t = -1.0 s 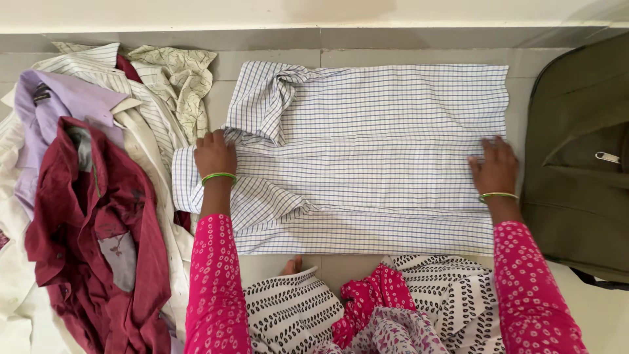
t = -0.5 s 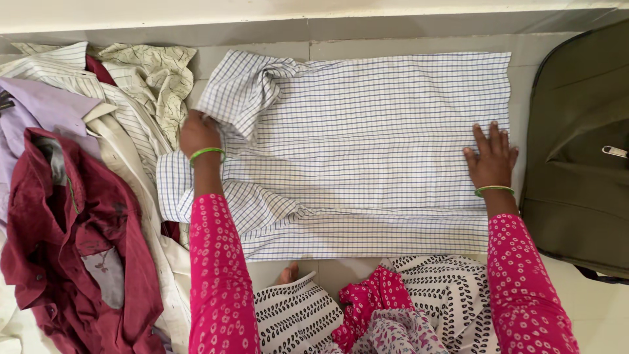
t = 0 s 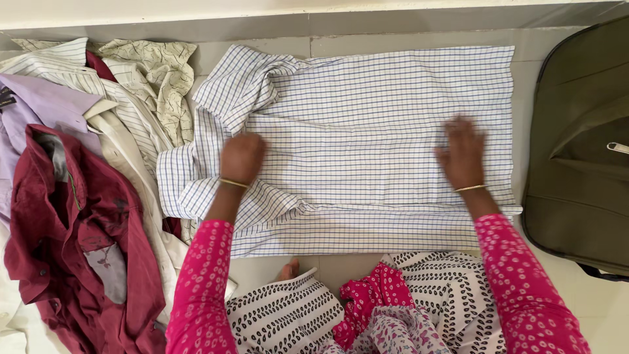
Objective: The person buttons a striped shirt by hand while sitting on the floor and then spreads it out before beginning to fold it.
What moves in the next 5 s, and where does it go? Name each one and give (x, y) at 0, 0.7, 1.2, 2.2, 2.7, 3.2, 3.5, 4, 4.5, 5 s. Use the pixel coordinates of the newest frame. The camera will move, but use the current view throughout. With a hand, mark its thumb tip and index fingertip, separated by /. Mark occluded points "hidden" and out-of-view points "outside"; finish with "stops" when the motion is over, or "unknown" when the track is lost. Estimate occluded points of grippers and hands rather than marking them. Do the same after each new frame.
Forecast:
white shirt with blue checked stripes: (349, 152) (348, 149) (349, 147) (342, 142) (343, 144) (343, 145) (347, 145) (347, 140) stops
left hand: (264, 142)/(257, 142) (276, 154)/(276, 149) (244, 159)/(228, 132) (225, 206)/(201, 176) (221, 200)/(217, 168) (221, 193)/(208, 185) (204, 184)/(190, 178) (197, 180)/(186, 167) (194, 195)/(172, 176) (177, 217)/(170, 198)
right hand: (433, 150)/(445, 125) (418, 154)/(427, 128) (445, 151)/(458, 124) (459, 189)/(471, 169) (465, 199)/(466, 190) (474, 187)/(475, 183) (491, 173)/(490, 172) (490, 165)/(486, 162) (485, 174)/(485, 170) (484, 179)/(484, 176)

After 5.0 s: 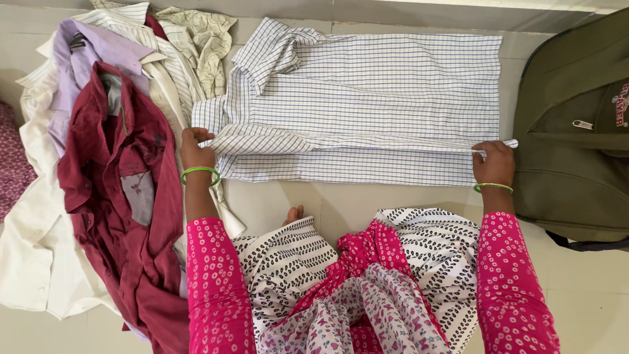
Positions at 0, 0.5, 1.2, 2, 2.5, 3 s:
left hand: (206, 151)/(203, 133) (216, 161)/(199, 142) (234, 161)/(221, 154) (239, 152)/(224, 148) (236, 144)/(229, 149) (235, 146)/(232, 132)
right hand: (476, 154)/(476, 151) (473, 161)/(472, 157) (478, 162)/(475, 152) (300, 174)/(302, 161) (302, 170)/(306, 159) (298, 173)/(317, 153)

